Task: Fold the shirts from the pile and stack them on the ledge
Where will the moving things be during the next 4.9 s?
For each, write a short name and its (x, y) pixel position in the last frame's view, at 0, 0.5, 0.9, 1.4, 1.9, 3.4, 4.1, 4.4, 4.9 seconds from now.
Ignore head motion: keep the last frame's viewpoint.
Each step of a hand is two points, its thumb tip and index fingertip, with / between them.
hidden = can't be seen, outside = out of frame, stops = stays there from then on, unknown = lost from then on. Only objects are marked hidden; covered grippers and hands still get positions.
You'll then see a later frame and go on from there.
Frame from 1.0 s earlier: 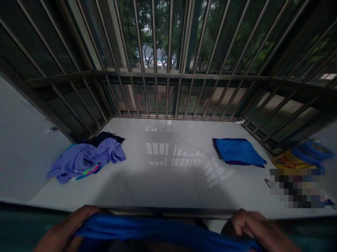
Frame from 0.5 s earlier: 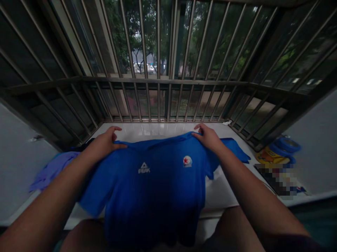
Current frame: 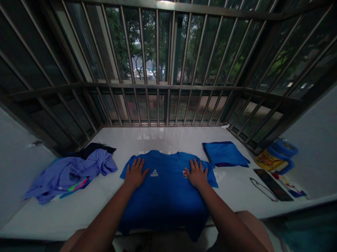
blue T-shirt with white print: (166, 190) (166, 185) (164, 182) (165, 180) (166, 179) (164, 179) (164, 178) (166, 175) (162, 179)
left hand: (147, 168)/(143, 159) (144, 162)/(136, 156) (145, 153)/(137, 148) (149, 148)/(150, 144) (144, 145)/(140, 141) (131, 170)/(134, 168) (130, 171)/(136, 166) (132, 165)/(136, 166) (133, 167)/(134, 166)
right hand: (186, 167)/(191, 160) (184, 159)/(189, 152) (181, 149)/(186, 144) (181, 149)/(185, 144) unknown

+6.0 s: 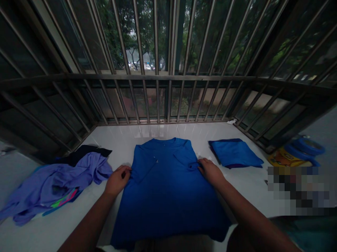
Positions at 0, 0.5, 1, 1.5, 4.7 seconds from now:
blue T-shirt with white print: (166, 185) (166, 184) (166, 183) (170, 179) (170, 198)
left hand: (129, 170)/(132, 170) (130, 168)/(131, 170) (134, 150)/(132, 149) (150, 141)/(148, 141) outside
right hand: (200, 167)/(198, 162) (199, 157)/(196, 151) (186, 145)/(187, 142) (190, 140)/(190, 140) outside

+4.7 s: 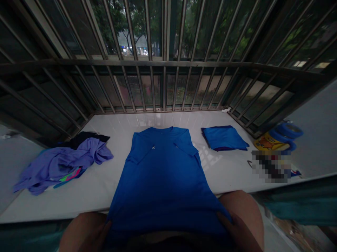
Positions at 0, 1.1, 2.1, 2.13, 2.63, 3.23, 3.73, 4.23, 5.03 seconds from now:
blue T-shirt with white print: (163, 175) (162, 166) (160, 167) (160, 167) (159, 169) (160, 172) stops
left hand: (112, 227)/(111, 229) (167, 175)/(169, 165) (145, 228)/(146, 234) (145, 228)/(146, 234) (185, 225)/(187, 224) (186, 210)/(190, 216) (185, 214)/(189, 219) (187, 216)/(186, 225) (184, 193)/(188, 182)
right hand: (217, 212)/(213, 216) (206, 153)/(207, 155) (205, 204)/(204, 203) (204, 204)/(204, 202) (193, 219)/(193, 224) (192, 230)/(192, 219) (194, 231)/(185, 222) (207, 240)/(202, 236) outside/(211, 239)

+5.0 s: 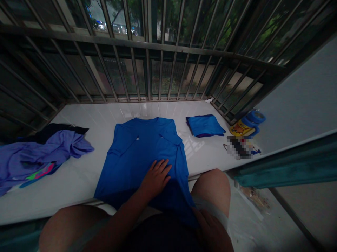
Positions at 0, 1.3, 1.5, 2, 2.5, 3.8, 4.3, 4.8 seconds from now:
blue T-shirt with white print: (145, 161) (144, 156) (144, 156) (145, 156) (144, 156) hidden (150, 172) (149, 166)
right hand: (201, 225)/(190, 208) (193, 157)/(194, 160) (186, 162)/(188, 167) (194, 157)/(195, 160) (192, 167)/(196, 170) unknown

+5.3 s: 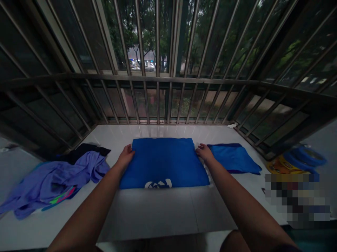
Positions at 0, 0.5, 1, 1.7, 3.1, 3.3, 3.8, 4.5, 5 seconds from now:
blue T-shirt with white print: (164, 163) (162, 163) (165, 164) (164, 154) (165, 175) (164, 179) (167, 182) (167, 181) (164, 182)
left hand: (136, 149)/(134, 144) (136, 151)/(131, 149) (146, 148)/(145, 140) (147, 141)/(148, 140) (123, 214)/(126, 212) (116, 220)/(120, 224) (126, 189)/(123, 193) (136, 173)/(131, 175) (130, 182)/(124, 178)
right hand: (196, 148)/(196, 144) (190, 151)/(194, 150) (193, 150)/(195, 145) (184, 140)/(184, 137) (207, 192)/(202, 186) (212, 196)/(209, 196) (211, 185)/(211, 181) (203, 172)/(203, 175) (202, 184)/(203, 182)

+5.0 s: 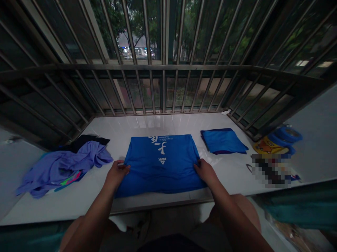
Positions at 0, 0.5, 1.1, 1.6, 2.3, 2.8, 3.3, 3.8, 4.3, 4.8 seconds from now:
blue T-shirt with white print: (161, 164) (163, 165) (163, 165) (165, 166) (163, 168) (164, 171) (166, 164) (163, 158) (166, 162) (154, 164)
left hand: (131, 165)/(125, 162) (131, 162)/(125, 161) (127, 186)/(120, 181) unknown
right hand: (195, 164)/(196, 163) (194, 163)/(195, 163) (198, 177)/(199, 173) (191, 194)/(190, 191) (192, 191)/(192, 193) (215, 200)/(201, 188) (205, 167)/(204, 167) (194, 155)/(200, 155) (192, 141)/(198, 138) (133, 180)/(132, 177)

